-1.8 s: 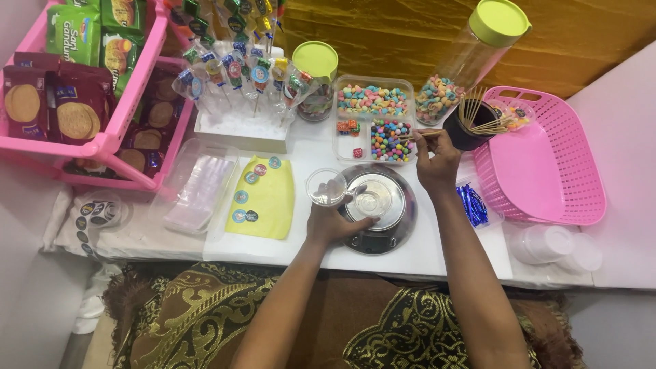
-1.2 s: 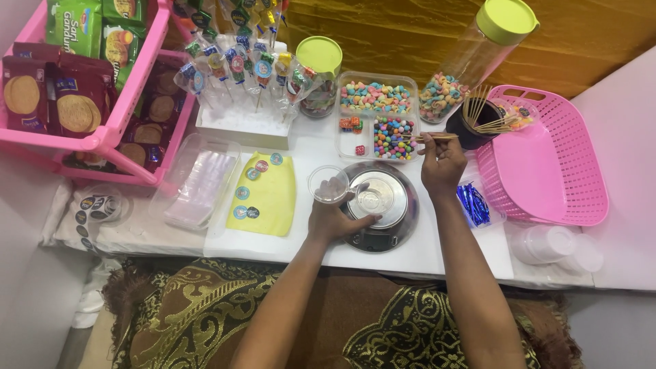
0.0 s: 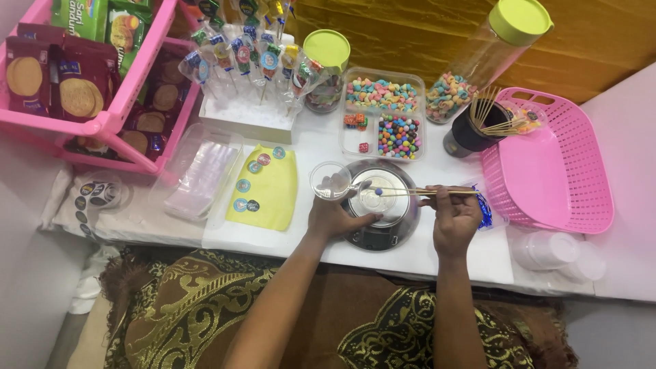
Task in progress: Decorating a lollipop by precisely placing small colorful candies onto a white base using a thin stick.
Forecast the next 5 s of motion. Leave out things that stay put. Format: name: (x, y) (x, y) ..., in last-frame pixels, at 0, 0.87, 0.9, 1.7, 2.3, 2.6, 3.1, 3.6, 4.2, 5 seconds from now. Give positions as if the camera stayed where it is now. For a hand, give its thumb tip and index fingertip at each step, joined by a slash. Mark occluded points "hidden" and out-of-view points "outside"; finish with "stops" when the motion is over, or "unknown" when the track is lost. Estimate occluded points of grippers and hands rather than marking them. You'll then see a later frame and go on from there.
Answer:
pair of thin wooden sticks: (425, 192) (414, 197) (415, 197) (430, 135) (423, 136) (430, 139) (427, 144) (418, 136) (414, 131) (426, 183)
blue round candy: (378, 192) (366, 206) stops
right hand: (443, 189)/(445, 190) (419, 196)/(421, 195) (421, 195)/(423, 194) (428, 133)/(432, 132) (424, 132)/(427, 132) (439, 135)/(441, 135) (423, 141)/(426, 141) (418, 133)/(420, 135) (410, 130)/(411, 132) (443, 180)/(446, 181)

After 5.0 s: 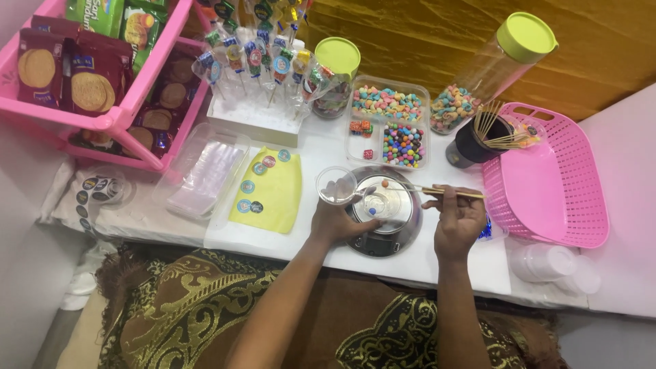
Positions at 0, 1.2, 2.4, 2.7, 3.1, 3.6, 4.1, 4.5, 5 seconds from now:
pair of thin wooden sticks: (434, 191) (417, 205) (438, 186) (446, 196) (454, 195) (427, 194) (427, 194) (429, 187) (468, 160)
clear round plastic lid: (336, 186) (338, 185) (337, 190) (342, 189) (353, 175) (352, 176) (356, 186) (353, 186) (347, 186)
small clear cup with white base: (378, 204) (380, 204) (381, 203) (383, 203) (394, 198) (389, 202) (398, 200) (397, 202) (389, 202)
blue round candy: (371, 211) (371, 211) (377, 212) (377, 206) (385, 198) (381, 201) (389, 202) (387, 201) (379, 201)
orange round candy: (384, 183) (371, 207) (372, 207) (377, 200) (388, 192) (385, 195) (392, 195) (389, 194) (382, 195)
left hand: (379, 228)/(368, 197) (383, 228)/(362, 204) (391, 230)/(368, 201) (396, 229)/(377, 204) (403, 224)/(386, 199) (398, 227)/(388, 192) (409, 224)/(390, 188) (403, 224)/(392, 185) (393, 226)/(388, 189)
right hand: (451, 189)/(453, 189) (423, 202)/(424, 203) (460, 192)/(460, 192) (460, 199)/(461, 198) (458, 195)/(458, 195) (435, 194)/(435, 195) (433, 194)/(433, 194) (442, 187)/(443, 187) (474, 157)/(478, 154)

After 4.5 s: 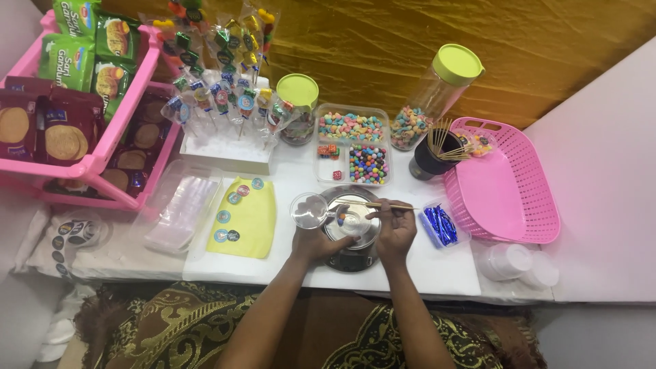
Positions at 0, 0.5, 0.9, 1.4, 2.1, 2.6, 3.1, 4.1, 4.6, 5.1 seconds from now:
pair of thin wooden sticks: (375, 205) (408, 177) (399, 178) (397, 178) (407, 187) (376, 215) (372, 221) (373, 221) (406, 179) (400, 175)
pinkish-red round candy: hidden hidden hidden hidden (377, 182) (341, 224) stops
right hand: (386, 204)/(387, 203) (413, 174)/(416, 172) (397, 175)/(399, 173) (397, 177)/(397, 176) (412, 185)/(415, 184) (383, 212)/(384, 211) (376, 220)/(376, 219) (379, 220)/(379, 217) (410, 177)/(411, 174) (400, 173)/(400, 172)

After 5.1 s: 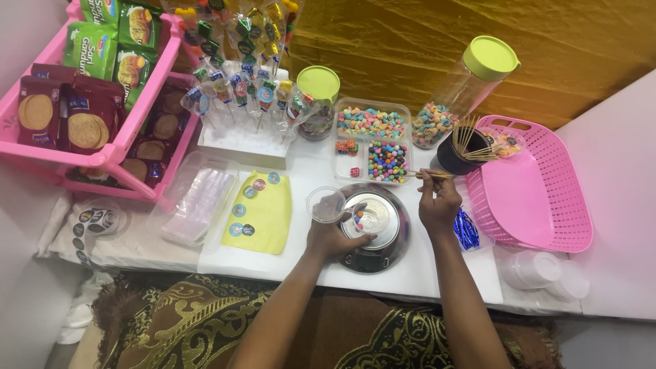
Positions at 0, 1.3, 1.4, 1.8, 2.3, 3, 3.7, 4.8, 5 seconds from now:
pair of thin wooden sticks: (427, 174) (399, 218) (400, 220) (400, 222) (407, 224) (403, 219) (428, 165) (413, 206) (405, 214)
right hand: (427, 173)/(427, 171) (405, 217)/(404, 218) (405, 219)/(404, 219) (403, 224)/(403, 222) (415, 224)/(414, 225) (412, 218)/(412, 219) (425, 164)/(425, 161) (425, 202)/(425, 200) (413, 212)/(415, 212)

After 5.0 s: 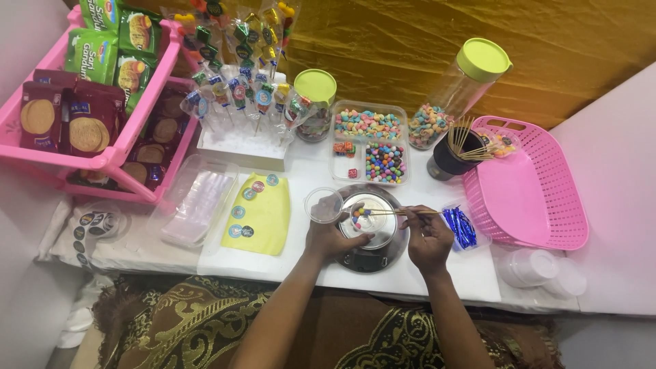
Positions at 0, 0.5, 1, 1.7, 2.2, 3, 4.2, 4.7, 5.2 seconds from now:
pair of thin wooden sticks: (402, 212) (401, 214) (407, 212) (427, 167) (423, 166) (423, 189) (404, 222) (402, 222) (430, 169)
dark brown round candy: hidden hidden hidden hidden hidden (384, 187) (373, 213) stops
right hand: (410, 211)/(412, 211) (407, 213)/(407, 211) (415, 212)/(416, 210) (430, 164)/(432, 160) (423, 164)/(423, 162) (435, 187)/(434, 185) (408, 221)/(407, 221) (404, 221)/(405, 223) (428, 165)/(430, 161)

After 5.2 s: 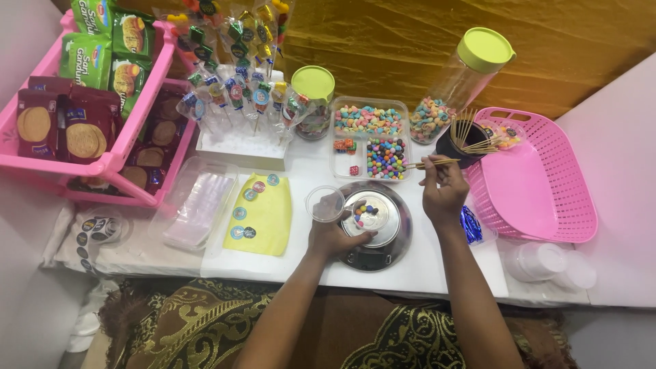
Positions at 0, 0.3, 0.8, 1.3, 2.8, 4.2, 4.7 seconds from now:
pair of thin wooden sticks: (430, 164) (407, 156) (402, 165) (406, 167) (404, 165) (406, 218) (397, 220)
right hand: (428, 160)/(430, 156) (400, 156)/(401, 154) (395, 163)/(395, 161) (401, 166)/(400, 165) (399, 164)/(396, 164) (414, 215)/(413, 215) (401, 221)/(399, 217)

